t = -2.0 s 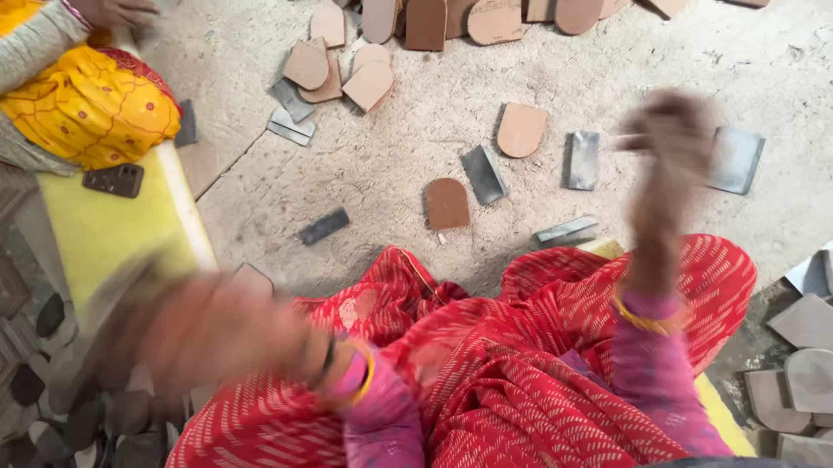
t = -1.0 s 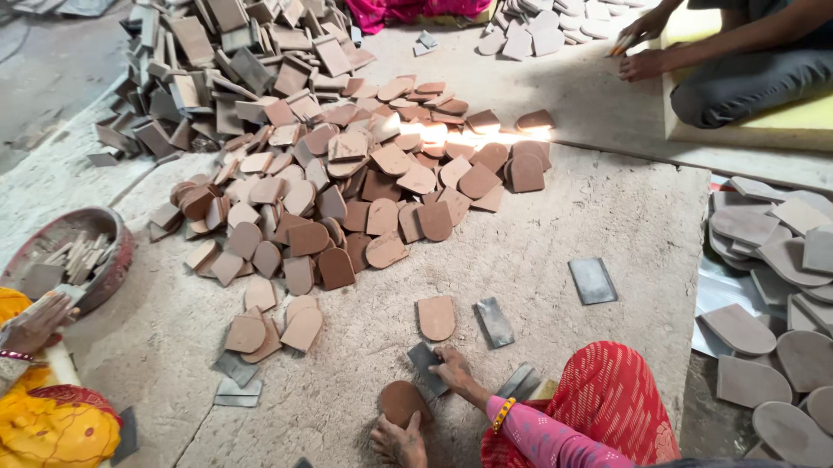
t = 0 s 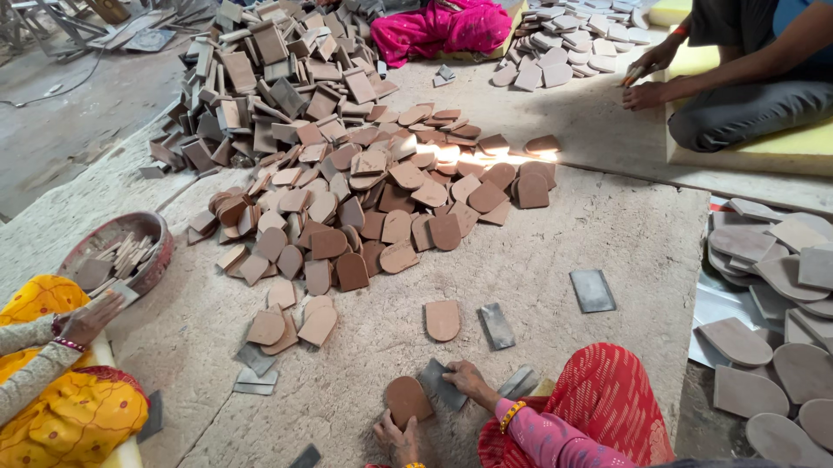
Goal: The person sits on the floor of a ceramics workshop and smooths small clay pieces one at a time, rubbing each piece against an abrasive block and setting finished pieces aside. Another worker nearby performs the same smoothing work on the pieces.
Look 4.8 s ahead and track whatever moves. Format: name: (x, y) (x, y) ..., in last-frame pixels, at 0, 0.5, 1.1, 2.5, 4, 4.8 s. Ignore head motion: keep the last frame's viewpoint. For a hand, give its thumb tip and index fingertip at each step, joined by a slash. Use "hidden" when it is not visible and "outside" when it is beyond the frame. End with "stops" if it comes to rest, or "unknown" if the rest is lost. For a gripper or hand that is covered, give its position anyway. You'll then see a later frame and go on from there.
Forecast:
brown arch-shaped clay tile: (407, 402) (410, 399) (408, 401) (411, 406) (421, 405) (426, 395)
grey folded sandpaper piece: (442, 385) (444, 380) (441, 383) (455, 363) (441, 366) (421, 389)
left hand: (419, 409)/(383, 399) (419, 408)/(386, 399) (438, 410)/(389, 403) outside (436, 412)/(399, 415) (429, 417)/(425, 408)
right hand: (433, 370)/(438, 372) (434, 368)/(439, 368) (432, 369)/(437, 370) (476, 291)/(471, 280) (440, 362)/(437, 349) (432, 414)/(410, 381)

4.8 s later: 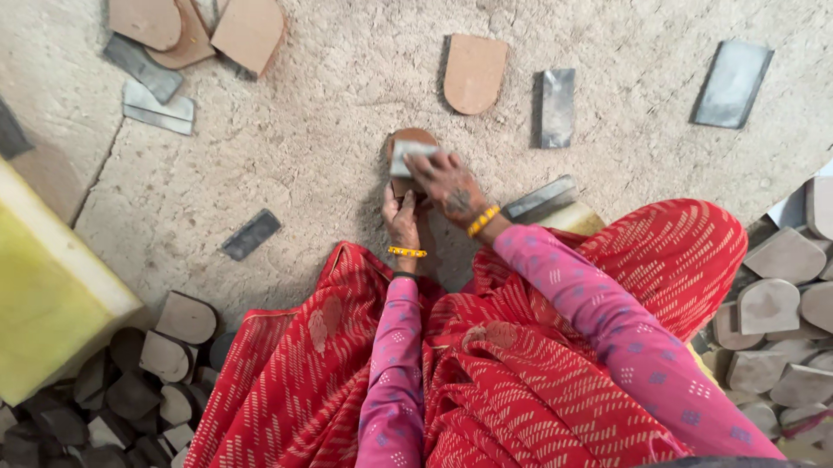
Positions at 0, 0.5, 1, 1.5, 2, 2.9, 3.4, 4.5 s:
grey folded sandpaper piece: (411, 159) (419, 177) (419, 169) (412, 158) (423, 152) (439, 167) (440, 159) (406, 131)
right hand: (419, 188)/(398, 146) (432, 198)/(403, 161) (421, 201)/(402, 158) (423, 196)/(399, 152) (431, 177)/(414, 140) (448, 190)/(434, 156) (446, 177)/(436, 145) (415, 184)/(396, 136)

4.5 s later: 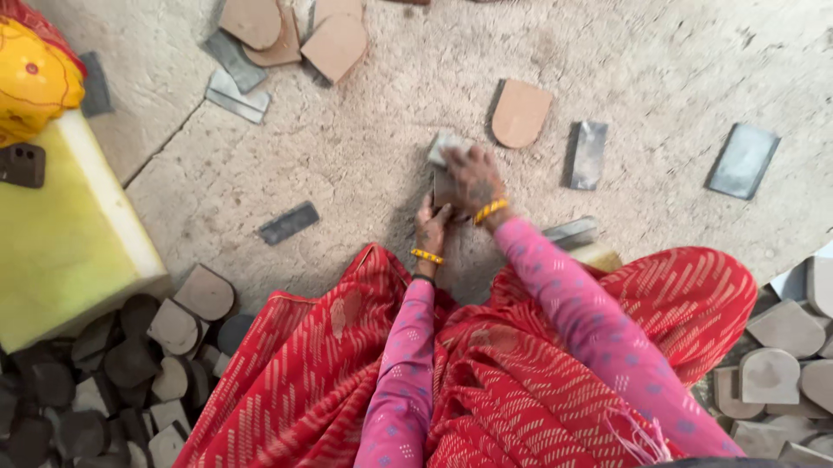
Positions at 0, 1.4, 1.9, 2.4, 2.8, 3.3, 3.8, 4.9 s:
brown arch-shaped clay tile: (448, 182) (459, 174) (459, 175) (458, 193) (465, 190) (437, 169) (438, 177) (439, 177)
grey folded sandpaper piece: (448, 149) (429, 179) (437, 191) (511, 151) (513, 156) (479, 167) (433, 144) (438, 164)
left hand: (453, 197)/(446, 177) (452, 196)/(448, 176) (452, 198)/(451, 180) (452, 233)/(445, 232) (464, 198)/(447, 164) (430, 179)/(421, 171) (448, 187)/(441, 175) (451, 185)/(440, 165)
right hand: (446, 199)/(438, 152) (436, 198)/(420, 164) (446, 201)/(428, 172) (515, 140)/(509, 128) (517, 137)/(517, 136) (477, 162)/(466, 142) (441, 168)/(425, 142) (446, 184)/(425, 156)

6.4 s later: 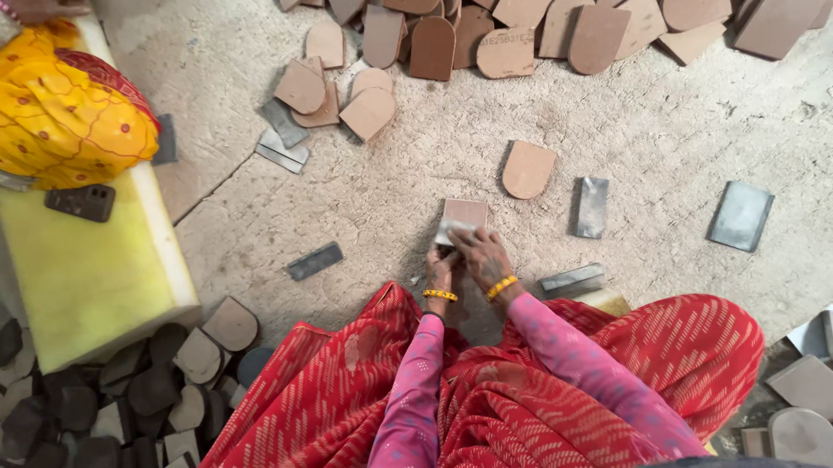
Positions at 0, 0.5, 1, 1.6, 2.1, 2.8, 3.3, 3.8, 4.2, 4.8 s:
brown arch-shaped clay tile: (463, 221) (465, 222) (464, 222) (462, 224) (456, 217) (463, 203) (466, 210) (460, 223) (468, 216) (466, 236)
grey folded sandpaper piece: (454, 234) (462, 236) (467, 233) (484, 206) (477, 194) (443, 213) (462, 210) (460, 201) (468, 222) (501, 210)
left hand: (463, 241)/(457, 224) (463, 245)/(455, 223) (464, 244)/(457, 228) (464, 239)/(456, 220) (462, 231)/(456, 220) (463, 220)/(458, 200) (464, 226)/(460, 209) (464, 236)/(459, 219) (466, 236)/(459, 217) (461, 241)/(459, 227)
right hand: (461, 239)/(441, 216) (471, 245)/(451, 221) (477, 249)/(467, 224) (490, 220)/(483, 200) (468, 215)/(463, 191) (452, 222)/(434, 201) (462, 221)/(445, 203) (463, 226)/(450, 205) (478, 234)/(461, 215) (508, 216)/(500, 195)

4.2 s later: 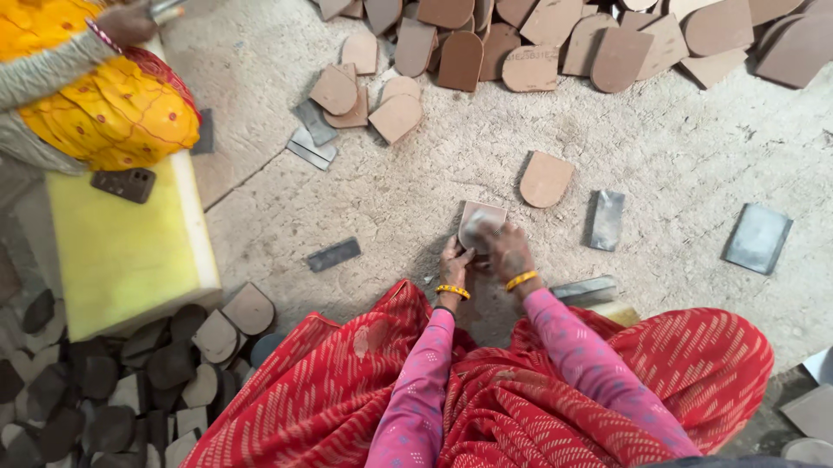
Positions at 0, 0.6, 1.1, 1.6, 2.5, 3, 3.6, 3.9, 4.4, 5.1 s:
brown arch-shaped clay tile: (482, 225) (478, 243) (483, 257) (483, 249) (478, 244) (481, 247) (468, 259) (467, 263) (471, 262) (461, 265)
grey folded sandpaper piece: (482, 230) (515, 220) hidden hidden (489, 223) (489, 230) (486, 236) (462, 266) (463, 269) (475, 255)
left hand: (478, 243)/(472, 225) (474, 247)/(472, 233) (506, 258)/(501, 248) (499, 246)/(499, 243) (491, 245)/(485, 241) (488, 246)/(487, 239) (477, 259)/(473, 250) (473, 263)/(476, 254) (478, 272)/(475, 263) (478, 265)/(469, 251)
right hand: (490, 242)/(474, 222) (520, 227)/(514, 206) (497, 283)/(497, 235) (502, 258)/(500, 225) (490, 235)/(491, 206) (484, 250)/(486, 219) (492, 239)/(488, 224) (479, 285)/(464, 253) (485, 281)/(472, 249) (495, 272)/(484, 243)

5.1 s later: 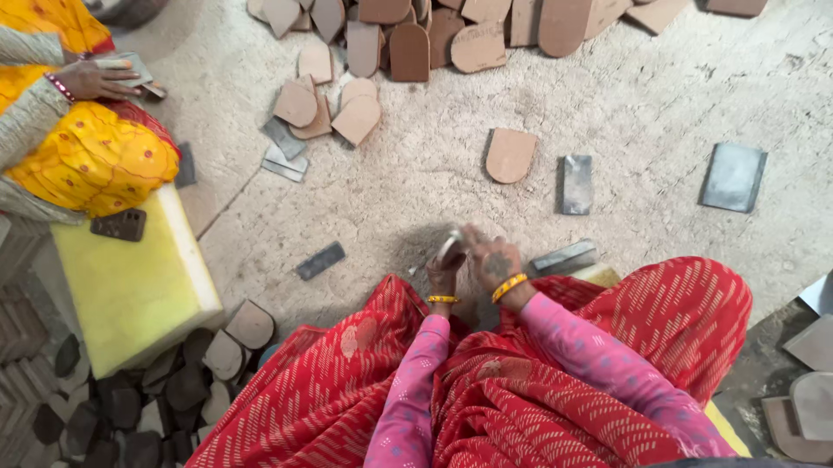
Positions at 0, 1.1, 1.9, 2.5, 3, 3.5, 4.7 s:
brown arch-shaped clay tile: (449, 250) (453, 244) (463, 239) (464, 244) (463, 243) (460, 243) (460, 226)
grey folded sandpaper piece: (459, 237) (470, 223) (467, 216) (453, 243) (451, 252) (445, 259) (478, 221)
left hand: (465, 247)/(455, 234) (464, 246)/(449, 238) (471, 241)/(466, 229) (460, 256)/(460, 250) (459, 253)/(457, 248) (461, 253)/(460, 248) (478, 227)/(474, 227)
right hand: (482, 251)/(467, 224) (477, 246)/(467, 219) (482, 231)/(467, 206) (472, 263)/(453, 229) (469, 268)/(450, 239) (464, 273)/(450, 238) (474, 238)/(459, 210)

